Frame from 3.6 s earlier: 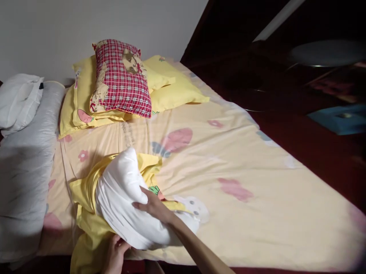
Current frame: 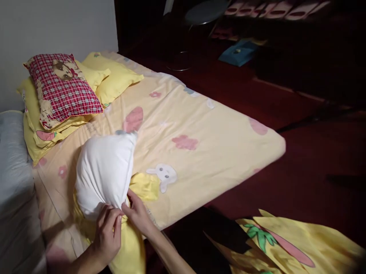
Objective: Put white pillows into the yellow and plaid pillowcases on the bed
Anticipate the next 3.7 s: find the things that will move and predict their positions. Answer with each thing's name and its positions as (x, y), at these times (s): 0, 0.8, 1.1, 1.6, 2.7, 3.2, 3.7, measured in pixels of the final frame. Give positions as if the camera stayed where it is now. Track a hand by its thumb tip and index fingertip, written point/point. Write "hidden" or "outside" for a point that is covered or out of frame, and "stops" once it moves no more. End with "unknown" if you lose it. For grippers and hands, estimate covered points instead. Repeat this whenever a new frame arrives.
white pillow: (105, 175) (117, 159) (117, 169) (110, 176) (100, 183) stops
yellow cartoon pillowcase: (123, 240) (145, 222) (151, 217) (142, 215) (133, 217) (135, 225) (131, 224)
left hand: (117, 216)/(124, 218) (151, 169)/(158, 165) (148, 182)/(148, 178) (130, 193)/(130, 193) (116, 210)/(113, 212) (125, 208)/(122, 211) (120, 211)/(118, 213)

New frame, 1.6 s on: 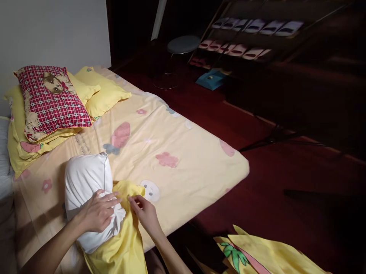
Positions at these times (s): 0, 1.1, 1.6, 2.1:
white pillow: (91, 196) (82, 203) (86, 200) (84, 202)
yellow cartoon pillowcase: (121, 240) (111, 243) (114, 250) (110, 250)
left hand: (111, 215)/(111, 215) (95, 234)/(91, 237) (105, 231)/(102, 234) (100, 235)/(97, 237)
right hand: (128, 198)/(129, 205) (113, 208)/(120, 221) (123, 213)/(120, 211) (113, 211)/(119, 214)

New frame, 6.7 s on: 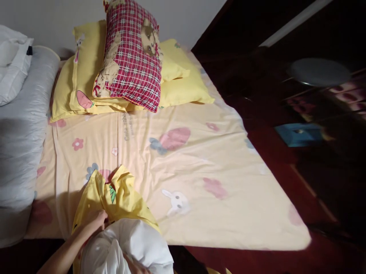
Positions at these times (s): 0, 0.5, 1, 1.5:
white pillow: hidden (128, 243) (117, 230) (111, 228)
yellow cartoon pillowcase: (114, 204) (107, 201) (107, 194) (99, 193)
left hand: (108, 223)/(105, 225) (106, 213)/(106, 221) (96, 199)/(100, 202) (88, 204)/(91, 201)

